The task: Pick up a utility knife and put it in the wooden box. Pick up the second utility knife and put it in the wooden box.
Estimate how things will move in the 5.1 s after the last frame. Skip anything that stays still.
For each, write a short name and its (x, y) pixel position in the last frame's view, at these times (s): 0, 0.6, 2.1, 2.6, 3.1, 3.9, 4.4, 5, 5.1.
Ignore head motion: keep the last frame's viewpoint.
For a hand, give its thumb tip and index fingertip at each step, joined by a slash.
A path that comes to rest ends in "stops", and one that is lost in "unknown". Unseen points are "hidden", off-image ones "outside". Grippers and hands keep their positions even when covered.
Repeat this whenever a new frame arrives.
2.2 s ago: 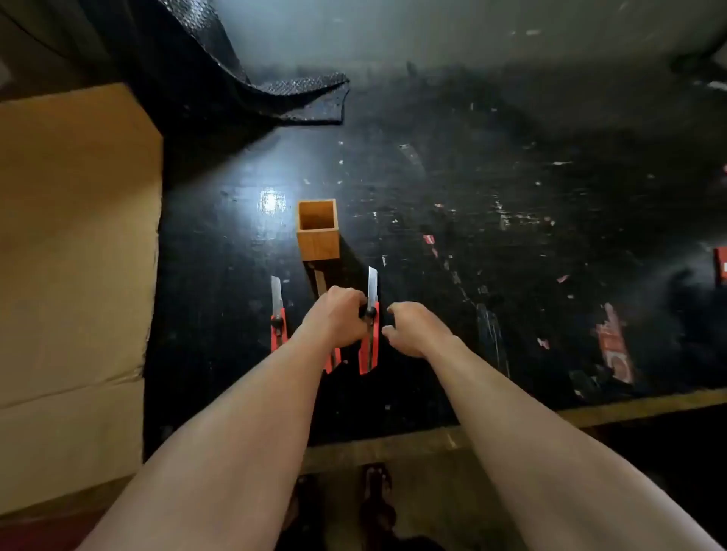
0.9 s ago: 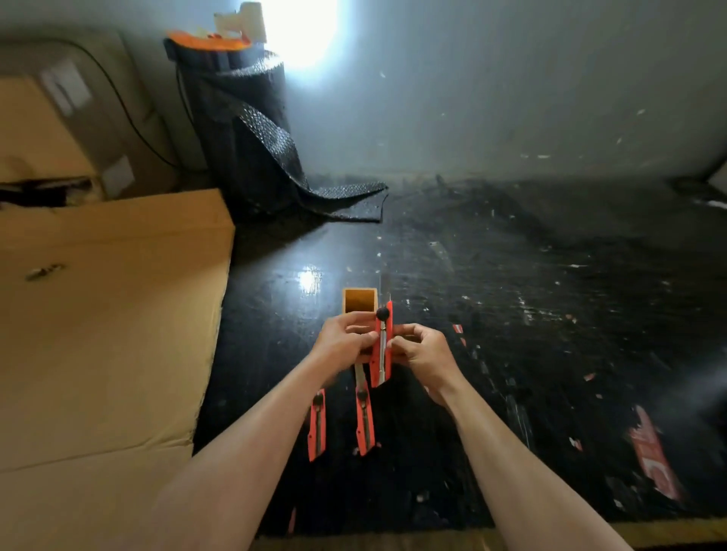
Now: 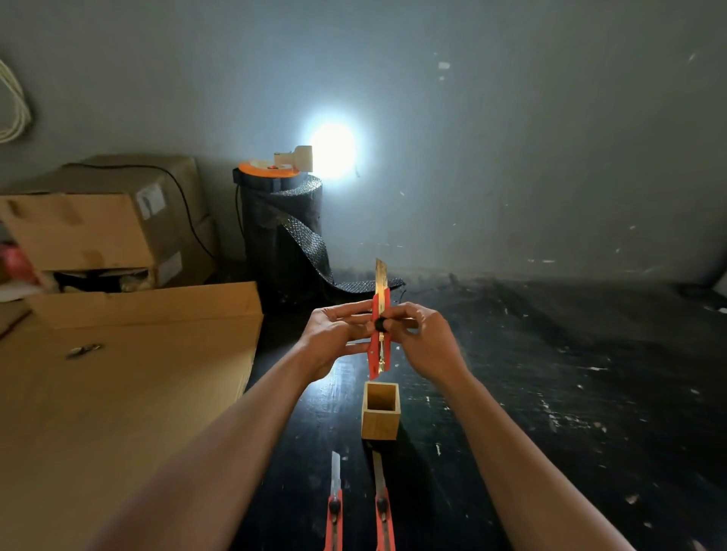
red utility knife: (379, 329) (387, 300) (395, 353) (390, 395) stops
red utility knife: (383, 517) (383, 517) (383, 517) (383, 517) (383, 517) (387, 520) (390, 471) (398, 362) (398, 359)
left hand: (373, 327)/(379, 309) (381, 300)/(384, 279) (378, 373)/(361, 351) (391, 409)/(381, 390) (387, 409)/(362, 384) (392, 518)/(389, 502) (383, 477)/(383, 457) (384, 369)/(395, 346) (381, 368)/(395, 343)
right hand: (389, 320)/(384, 318) (387, 329)/(388, 314) (397, 346)/(397, 341) (388, 379)/(387, 379) (398, 375)/(407, 362) (389, 523)/(388, 508) (395, 481)/(394, 460) (402, 336)/(396, 323) (403, 332)/(398, 322)

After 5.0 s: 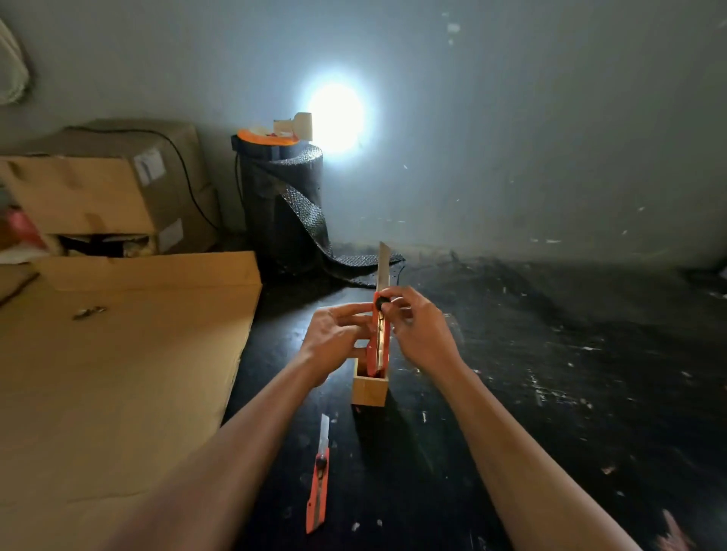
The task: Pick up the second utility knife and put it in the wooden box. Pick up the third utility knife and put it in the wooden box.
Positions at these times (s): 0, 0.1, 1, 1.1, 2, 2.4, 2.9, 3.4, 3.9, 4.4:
red utility knife: (379, 327) (380, 324) (381, 310) (383, 306) (386, 294) (383, 292) (370, 318) (375, 338) (366, 354) (366, 356)
left hand: (368, 334)/(379, 312) (365, 333)/(379, 310) (376, 316)/(381, 295) (377, 311)/(382, 292) (381, 298)/(387, 278) (374, 301)/(378, 279) (347, 333)/(358, 315) (365, 368)/(355, 346) (366, 370)/(362, 353) (352, 386)/(344, 370)
right hand: (387, 303)/(382, 291) (387, 299)/(383, 289) (389, 339)/(385, 333) (387, 339)/(381, 325) (374, 323)/(384, 305) (372, 323)/(389, 317) (376, 319)/(373, 314) (381, 333)/(379, 332) (372, 353)/(368, 352) (371, 360)/(371, 357)

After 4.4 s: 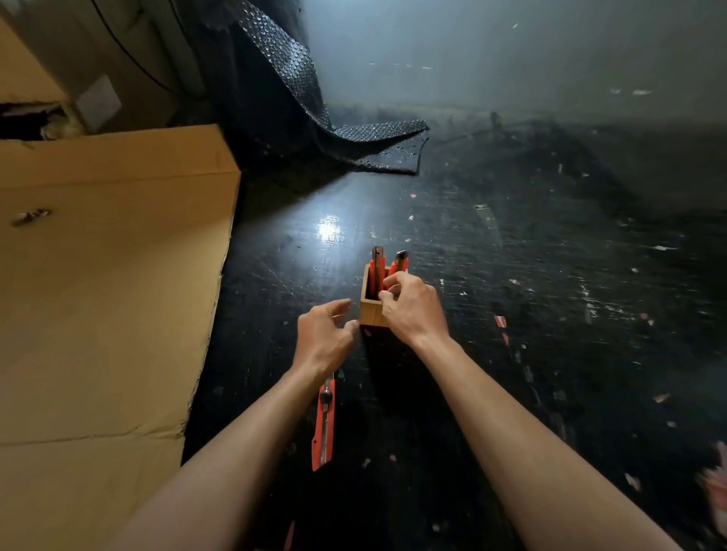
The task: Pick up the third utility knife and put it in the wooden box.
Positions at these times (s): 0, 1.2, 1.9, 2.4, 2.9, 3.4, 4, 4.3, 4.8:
red utility knife: (324, 418) (347, 368) (417, 236) (435, 205) (432, 178) (426, 170) (416, 176) (411, 197) (413, 227)
left hand: (358, 320)/(348, 297) (340, 379)/(346, 354) (397, 255)/(419, 208) (414, 237)/(429, 184) (411, 193)/(418, 140) (403, 185)/(411, 130) (400, 189)/(402, 136) (396, 219)/(401, 168) (375, 260)/(365, 239)
right hand: (383, 289)/(383, 283) (350, 391)/(354, 367) (435, 203)/(426, 174) (436, 244)/(430, 231) (423, 246)/(417, 215) (400, 237)/(425, 220) (407, 240)/(417, 219) (396, 240)/(425, 238) (418, 239)/(417, 229)

